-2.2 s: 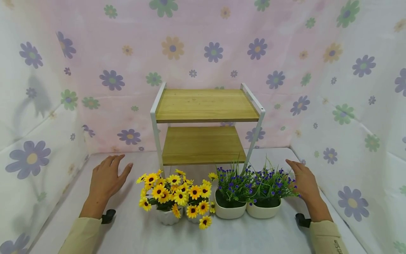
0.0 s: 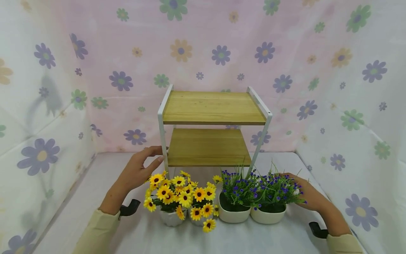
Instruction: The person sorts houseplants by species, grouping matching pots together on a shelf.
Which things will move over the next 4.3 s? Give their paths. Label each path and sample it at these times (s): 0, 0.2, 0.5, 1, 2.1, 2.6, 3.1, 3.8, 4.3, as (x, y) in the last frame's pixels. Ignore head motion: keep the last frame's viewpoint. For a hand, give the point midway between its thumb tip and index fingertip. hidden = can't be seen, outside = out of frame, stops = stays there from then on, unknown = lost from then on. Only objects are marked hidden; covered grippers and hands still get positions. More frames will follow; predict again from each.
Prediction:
purple flowering plant in a cream oval pot: (271, 202) (271, 202) (271, 202) (272, 202) (275, 198) (282, 192) (289, 185) (297, 174) (304, 156)
right hand: (275, 185) (277, 192) (275, 202) (269, 201) (270, 198) (278, 190) (293, 192) (295, 174) (300, 159)

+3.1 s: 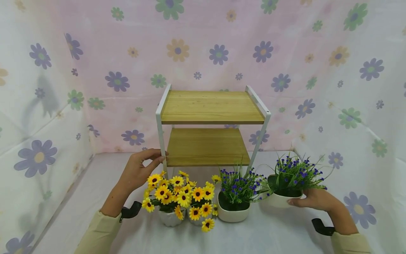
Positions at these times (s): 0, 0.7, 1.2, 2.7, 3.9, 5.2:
purple flowering plant in a cream oval pot: (288, 184) (295, 173) (302, 155) (304, 94) (253, 72) (244, 80)
right hand: (291, 190) (293, 173) (299, 158) (301, 99) (253, 77) (244, 85)

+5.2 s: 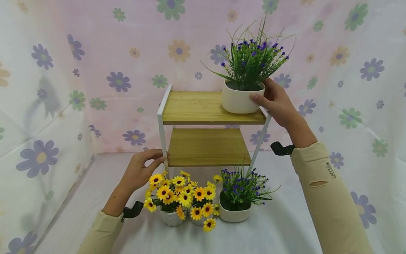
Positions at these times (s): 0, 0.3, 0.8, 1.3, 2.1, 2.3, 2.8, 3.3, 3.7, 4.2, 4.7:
right hand: (246, 85) (245, 86) (245, 88) (246, 89) (251, 91) (255, 93) (261, 104) (267, 122) (269, 138) (270, 148) (262, 158)

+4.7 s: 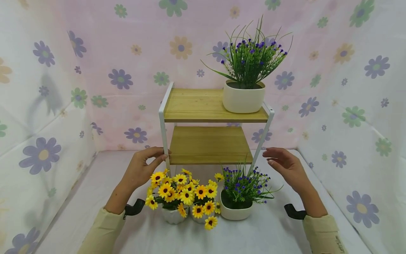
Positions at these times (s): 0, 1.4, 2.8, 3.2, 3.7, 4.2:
purple flowering plant in a cream oval pot: (238, 198) (238, 198) (238, 198) (240, 197) (242, 193) (247, 189)
right hand: (264, 156) (253, 192) (237, 203) (238, 204) (241, 200) (244, 196)

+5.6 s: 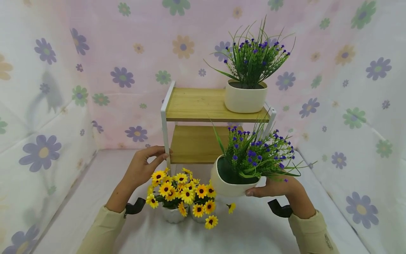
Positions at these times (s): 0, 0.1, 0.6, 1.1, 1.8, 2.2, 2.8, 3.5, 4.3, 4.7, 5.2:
purple flowering plant in a cream oval pot: (241, 169) (240, 165) (232, 143) (218, 123) (202, 95) (197, 86) (190, 81) stops
right hand: (238, 174) (238, 169) (232, 144) (221, 125) (202, 103) (197, 96) (195, 95) (197, 87) (199, 88) (205, 96) (216, 109)

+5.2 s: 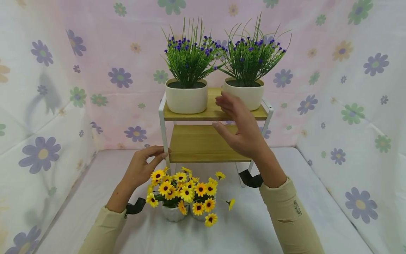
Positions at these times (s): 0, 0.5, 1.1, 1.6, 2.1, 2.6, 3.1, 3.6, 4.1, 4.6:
yellow daisies in a small white pot: (203, 202) (203, 202) (203, 202) (203, 202) (203, 202) (203, 202) (204, 203) (205, 202) (209, 200) (213, 194)
right hand: (212, 108) (224, 130) (222, 159) (220, 177) (218, 184) (202, 198) (199, 198) (200, 198) (203, 195) (208, 190)

